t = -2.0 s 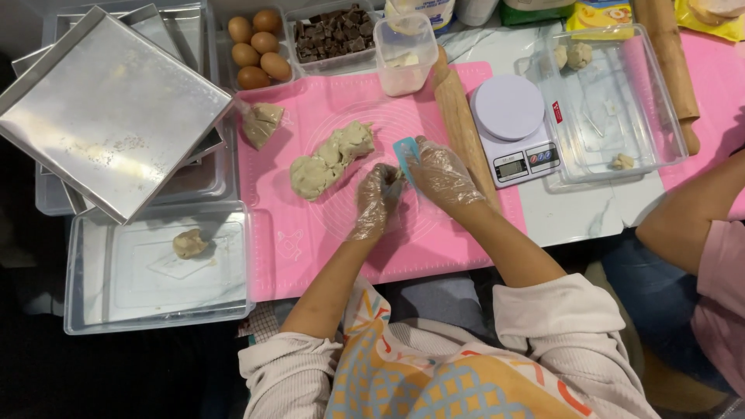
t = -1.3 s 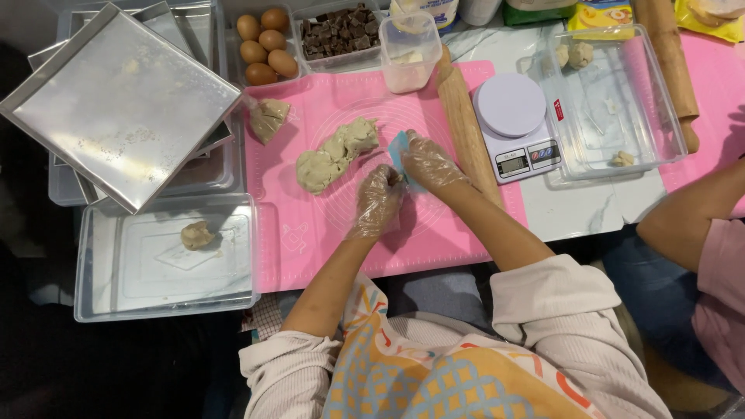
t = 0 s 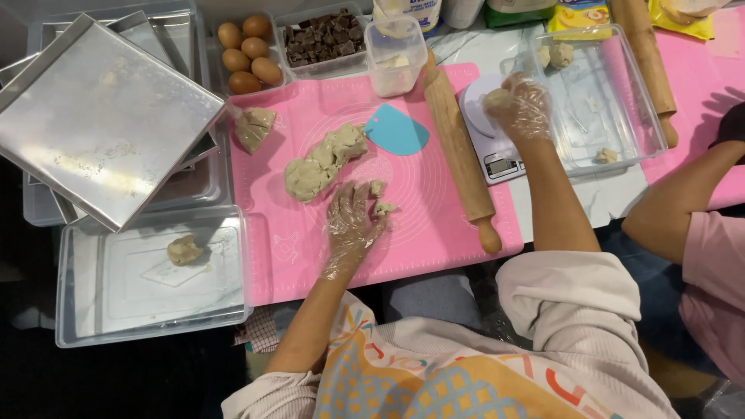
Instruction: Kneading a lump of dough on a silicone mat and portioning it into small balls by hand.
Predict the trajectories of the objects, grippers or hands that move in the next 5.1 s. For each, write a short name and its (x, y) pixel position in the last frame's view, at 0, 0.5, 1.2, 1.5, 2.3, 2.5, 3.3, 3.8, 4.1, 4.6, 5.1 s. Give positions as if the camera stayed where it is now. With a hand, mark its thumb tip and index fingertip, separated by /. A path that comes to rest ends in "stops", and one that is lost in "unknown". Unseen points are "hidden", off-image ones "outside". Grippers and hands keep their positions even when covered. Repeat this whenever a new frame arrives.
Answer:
blue plastic dough scraper: (397, 130) (397, 130) (397, 130) (397, 130) (397, 130) (397, 130) (397, 130) (385, 130) (385, 137) (383, 176) (375, 177)
small dough scrap: (383, 208) (383, 208) (383, 208) (383, 208) (383, 208) (383, 211) (373, 202) (379, 204) (385, 195) (378, 195) (374, 196)
left hand: (386, 213)/(366, 180) (386, 215)/(365, 185) (387, 214)/(365, 185) (387, 216)/(366, 186) (353, 204)/(344, 183) (340, 206)/(336, 192) (390, 208)/(379, 195) (384, 206)/(379, 199) (385, 214)/(369, 187) (393, 211)/(374, 195) (396, 214)/(379, 201)
right hand: (485, 103)/(505, 90) (452, 186)/(474, 159) (459, 184)/(489, 168) (529, 162)/(547, 156) (433, 195)/(435, 190) (388, 208)/(389, 198) (372, 204)/(375, 192) (387, 157)/(401, 124) (386, 153)/(402, 124) (378, 191)/(388, 172) (382, 193)/(383, 170)

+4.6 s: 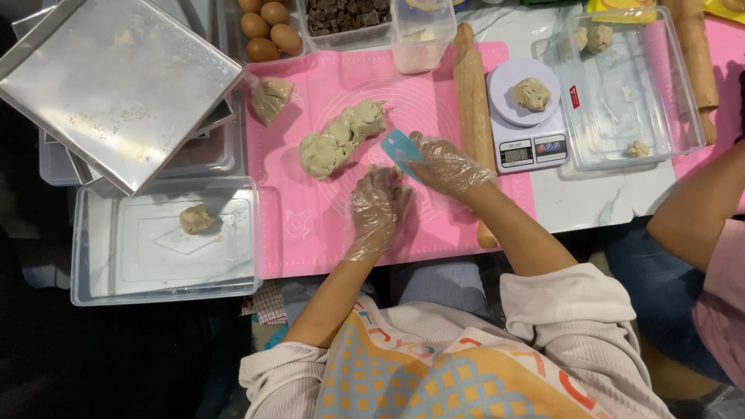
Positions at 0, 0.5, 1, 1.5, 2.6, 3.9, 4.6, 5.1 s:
blue plastic dough scraper: (403, 154) (393, 156) (419, 125) stops
tiny dough piece: hidden hidden (402, 163) (403, 159) (499, 128) (535, 111) (512, 107) (512, 107)
left hand: (408, 192)/(390, 174) (411, 195)/(394, 181) (397, 177)/(389, 179) (400, 214)/(385, 180) (387, 196)/(381, 185) stops
right hand: (396, 169)/(407, 150) (398, 172)/(401, 149) (418, 130)/(427, 93) (415, 161)/(417, 161) (575, 147)/(571, 148) (542, 107)/(542, 109) (618, 197)/(592, 178) (598, 167)/(592, 159)

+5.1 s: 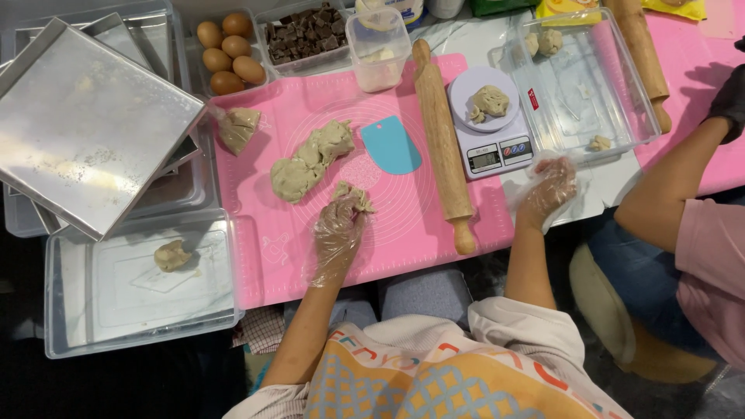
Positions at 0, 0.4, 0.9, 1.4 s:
ball-sized dough portion: (491, 101) (489, 102) (488, 101) (396, 183)
left hand: (361, 214)/(354, 206) (361, 214)/(354, 205) (350, 211)/(343, 195) (351, 213)/(344, 192)
right hand: (563, 165)/(557, 158) (469, 124)/(505, 84) (479, 118)/(493, 95) (392, 189)/(389, 168)

